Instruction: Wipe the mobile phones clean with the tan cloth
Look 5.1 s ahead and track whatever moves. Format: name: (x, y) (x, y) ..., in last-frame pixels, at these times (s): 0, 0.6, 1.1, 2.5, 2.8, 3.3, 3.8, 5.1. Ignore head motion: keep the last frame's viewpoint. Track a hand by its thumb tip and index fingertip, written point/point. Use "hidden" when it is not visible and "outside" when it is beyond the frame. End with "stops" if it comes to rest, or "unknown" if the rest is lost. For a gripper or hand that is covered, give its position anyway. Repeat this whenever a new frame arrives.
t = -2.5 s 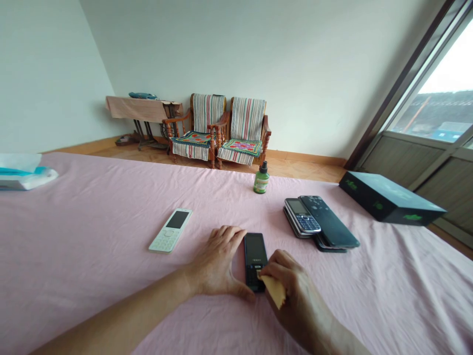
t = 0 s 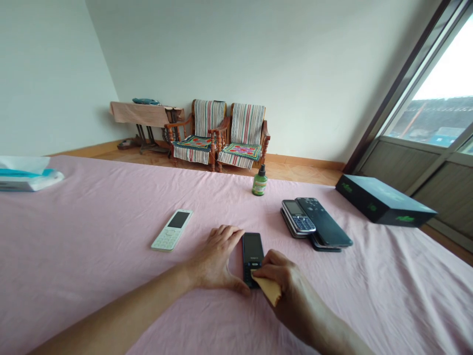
tan cloth: (269, 289) (273, 283) (282, 281) (276, 274) (283, 290) (277, 288) (270, 287) (264, 287)
right hand: (270, 282)/(255, 291) (265, 280)/(253, 289) (274, 278)/(263, 287) (273, 271)/(263, 282) (281, 289)/(268, 305) (271, 282)/(259, 295) (265, 285)/(252, 296) (259, 277)/(249, 292)

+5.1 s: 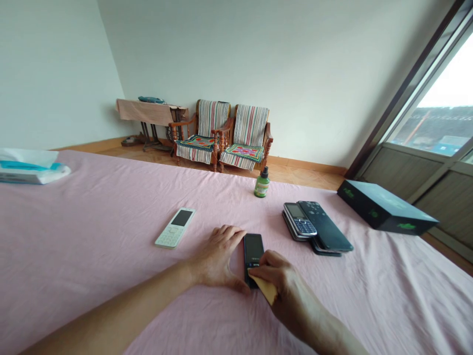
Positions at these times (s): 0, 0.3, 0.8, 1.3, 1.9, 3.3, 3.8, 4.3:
tan cloth: (265, 288) (263, 291) (265, 292) (275, 298) (280, 288) (279, 292) (264, 295) (267, 290)
right hand: (259, 278)/(249, 292) (256, 282)/(246, 296) (258, 286)/(245, 298) (263, 288)/(255, 305) (273, 283)/(259, 296) (278, 291)/(261, 299) (273, 299)/(257, 300) (272, 291)/(259, 295)

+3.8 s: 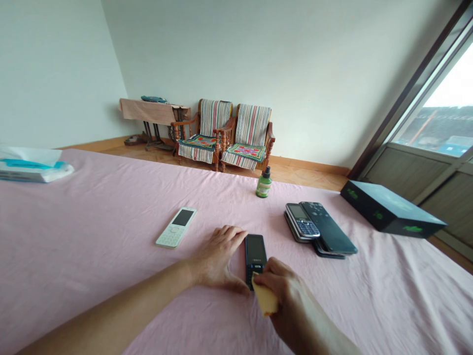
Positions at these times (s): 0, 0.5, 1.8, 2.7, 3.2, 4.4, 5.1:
tan cloth: (265, 297) (269, 291) (285, 294) (286, 298) (279, 289) (269, 306) (273, 304)
right hand: (274, 301)/(258, 302) (274, 293)/(260, 297) (277, 286)/(269, 306) (287, 295)/(272, 310) (273, 280)/(263, 297) (269, 295)/(255, 305) (266, 292)/(255, 304)

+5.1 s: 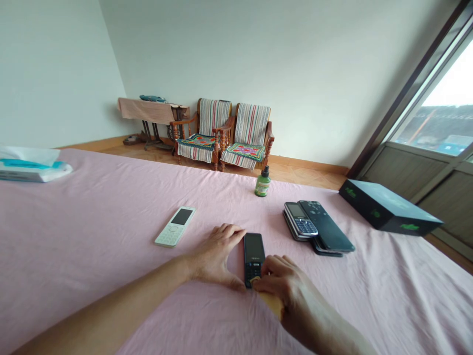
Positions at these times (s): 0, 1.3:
tan cloth: (271, 302) (273, 287)
right hand: (264, 290)/(253, 301) (276, 283)/(263, 296)

